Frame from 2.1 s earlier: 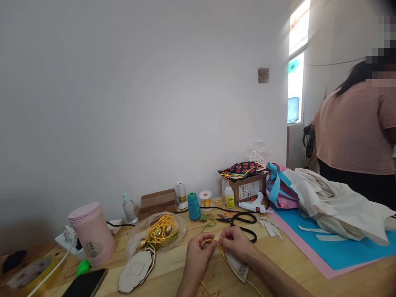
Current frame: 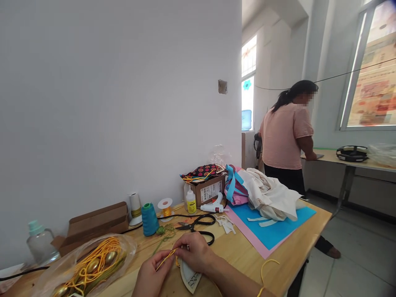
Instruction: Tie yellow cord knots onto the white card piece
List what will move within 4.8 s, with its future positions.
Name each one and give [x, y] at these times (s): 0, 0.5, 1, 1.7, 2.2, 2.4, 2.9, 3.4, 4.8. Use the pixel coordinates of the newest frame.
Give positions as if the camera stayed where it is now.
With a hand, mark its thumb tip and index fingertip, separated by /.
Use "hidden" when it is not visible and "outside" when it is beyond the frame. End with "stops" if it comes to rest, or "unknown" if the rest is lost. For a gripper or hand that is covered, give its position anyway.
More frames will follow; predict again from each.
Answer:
white fan-shaped card: [190, 276] [191, 276] [190, 269] [190, 273] [189, 271] [188, 268] [186, 271] [188, 269] [188, 275]
right hand: [177, 252]/[172, 250] [178, 247]/[174, 249] [182, 235]/[181, 242] [186, 229]/[185, 233] [187, 227]/[186, 233] [187, 228]/[188, 233] [186, 226]/[185, 232] [188, 225]/[189, 227] [178, 248]/[177, 253]

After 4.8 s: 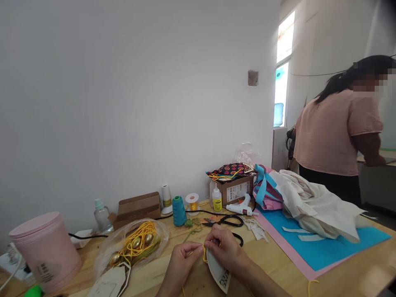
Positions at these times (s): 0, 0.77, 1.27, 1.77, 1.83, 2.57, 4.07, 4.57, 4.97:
white fan-shaped card: [218, 271] [214, 263] [211, 259] [214, 256] [213, 260] [215, 268] [217, 271] [218, 276] [218, 275]
right hand: [207, 242]/[207, 247] [211, 242]/[207, 245] [211, 242]/[207, 245] [217, 227]/[211, 222] [212, 234]/[206, 231] [208, 243]/[205, 249] [209, 241]/[207, 245] [209, 245]/[206, 251] [209, 245]/[206, 249]

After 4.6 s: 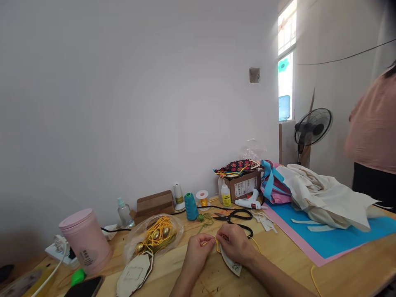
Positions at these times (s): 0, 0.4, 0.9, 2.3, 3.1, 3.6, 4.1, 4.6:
right hand: [220, 235]/[219, 240] [220, 235]/[218, 239] [219, 236]/[218, 242] [219, 229]/[223, 237] [221, 234]/[213, 233] [218, 237]/[214, 234] [218, 238]/[217, 240] [217, 238]/[215, 241]

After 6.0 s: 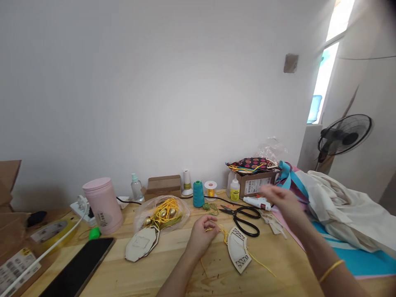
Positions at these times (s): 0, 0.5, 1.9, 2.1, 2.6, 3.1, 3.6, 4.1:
white fan-shaped card: [238, 249] [239, 259] [235, 249] [232, 245] [233, 249] stops
left hand: [220, 228]/[218, 220] [221, 228]/[219, 223] [220, 227]/[219, 226] [218, 224]/[218, 222] [221, 226]/[222, 225] stops
right hand: [251, 197]/[250, 202] [222, 228]/[222, 232] [232, 221]/[225, 215] [233, 219]/[226, 214] [224, 225]/[219, 226] [227, 224]/[221, 225] [229, 225]/[226, 228] [228, 224]/[225, 227]

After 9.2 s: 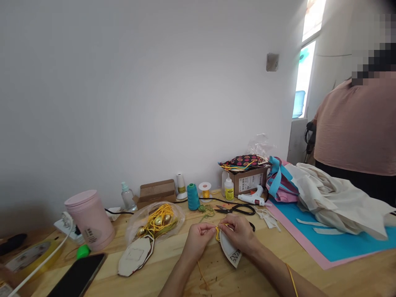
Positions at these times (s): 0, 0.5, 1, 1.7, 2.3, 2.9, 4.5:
right hand: [221, 223]/[220, 227] [221, 223]/[220, 227] [222, 224]/[221, 229] [222, 225]/[220, 229] [223, 222]/[223, 226] [225, 220]/[224, 224] [226, 217]/[223, 225]

